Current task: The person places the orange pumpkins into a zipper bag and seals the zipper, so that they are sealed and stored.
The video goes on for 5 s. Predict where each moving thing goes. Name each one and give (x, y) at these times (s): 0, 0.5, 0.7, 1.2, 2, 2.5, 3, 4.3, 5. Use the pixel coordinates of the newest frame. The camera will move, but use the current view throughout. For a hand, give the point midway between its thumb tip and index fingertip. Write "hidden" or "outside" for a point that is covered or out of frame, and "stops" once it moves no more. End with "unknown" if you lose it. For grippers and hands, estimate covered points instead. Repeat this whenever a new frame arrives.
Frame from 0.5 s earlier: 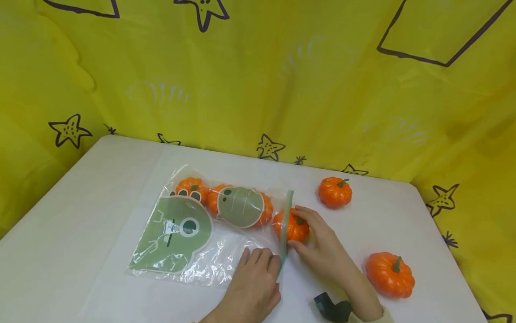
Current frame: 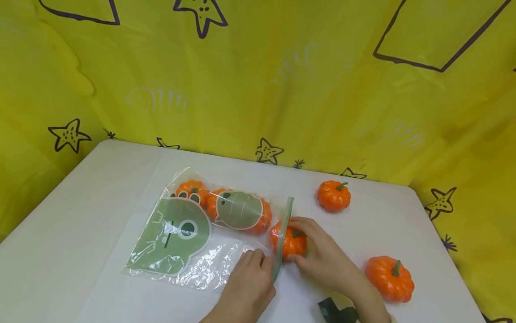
small orange pumpkin: (289, 240) (286, 247) (285, 247) (281, 247) (286, 240) (282, 243) (277, 241) (267, 246) (264, 248)
left hand: (274, 273) (272, 275) (270, 273) (277, 268) (283, 278) (284, 263) (285, 284) (284, 289) (282, 293)
right hand: (291, 242) (290, 246) (292, 247) (288, 246) (297, 241) (299, 244) (302, 246) (288, 250) (287, 251)

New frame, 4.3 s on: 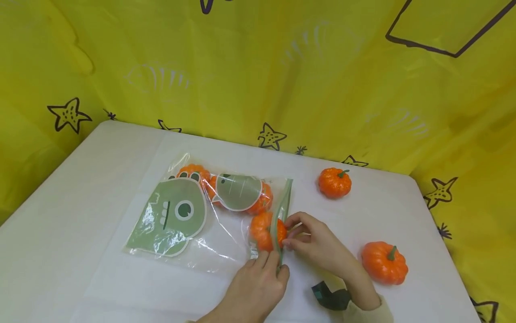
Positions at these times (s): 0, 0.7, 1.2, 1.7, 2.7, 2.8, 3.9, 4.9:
small orange pumpkin: (268, 231) (265, 233) (266, 232) (261, 234) (258, 219) (259, 219) (250, 219) (244, 221)
left hand: (283, 272) (282, 276) (278, 268) (278, 278) (274, 255) (275, 254) (268, 226) (267, 225)
right hand: (288, 236) (287, 237) (287, 237) (290, 240) (288, 228) (288, 226) (281, 232) (346, 217)

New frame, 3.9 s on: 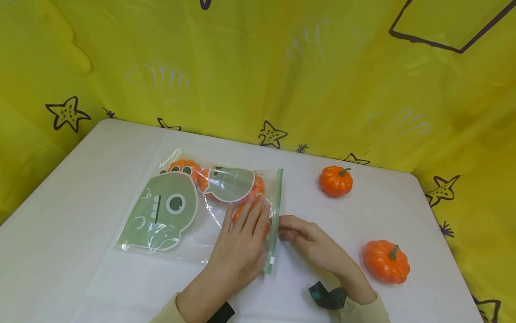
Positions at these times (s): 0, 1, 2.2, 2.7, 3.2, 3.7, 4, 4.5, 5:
small orange pumpkin: (386, 261) (386, 261) (363, 247) (343, 239) (322, 226) (303, 228) (293, 228) (284, 227) (276, 230)
right hand: (282, 232) (347, 216) (353, 226) (332, 229) (315, 220) (300, 224) (300, 227) (291, 228) (281, 230)

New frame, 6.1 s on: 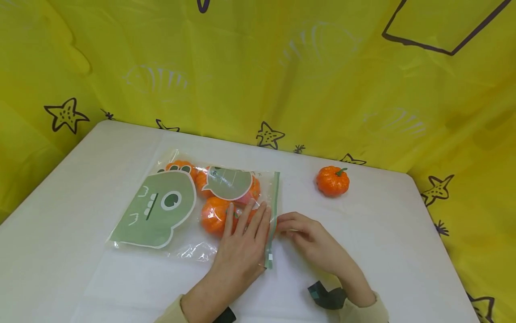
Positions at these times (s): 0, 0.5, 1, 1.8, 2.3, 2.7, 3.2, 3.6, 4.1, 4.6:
small orange pumpkin: (255, 222) (249, 223) (245, 223) (234, 225) stops
small orange pumpkin: (332, 181) (332, 181) (332, 181) (332, 181) (332, 181) (331, 182) (322, 190) (316, 204) (313, 221) (293, 235)
right hand: (285, 234) (283, 234) (280, 237) (296, 224) (336, 190) (328, 189) (327, 194) (324, 201) (318, 217) (296, 233)

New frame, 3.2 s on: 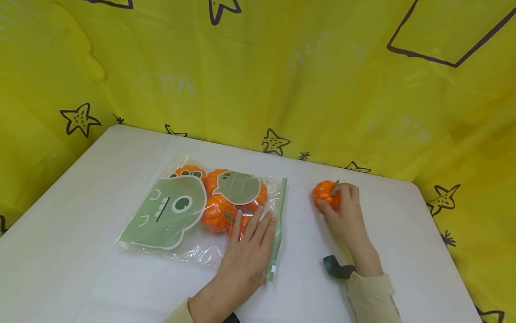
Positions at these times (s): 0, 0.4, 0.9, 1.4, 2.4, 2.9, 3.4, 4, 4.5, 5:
small orange pumpkin: (327, 196) (322, 210) (319, 226) (299, 240) (282, 235) (274, 236) (270, 236) (269, 236) (260, 229) (255, 227)
right hand: (332, 200) (329, 207) (323, 223) (302, 239) (293, 231) (286, 236) (295, 237) (292, 244) (287, 245) (288, 244)

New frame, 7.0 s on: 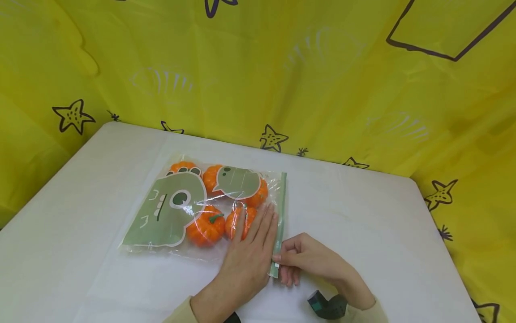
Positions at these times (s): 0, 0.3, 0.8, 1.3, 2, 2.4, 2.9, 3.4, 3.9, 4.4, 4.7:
clear zipper bag with green cartoon print: (208, 211) (210, 211) (208, 210) (206, 210) (212, 215) (213, 216) (217, 220) stops
right hand: (280, 267) (283, 276) (282, 271) (281, 266) (284, 247) (286, 239) (291, 228) (290, 215) (291, 215) (291, 208) (291, 204)

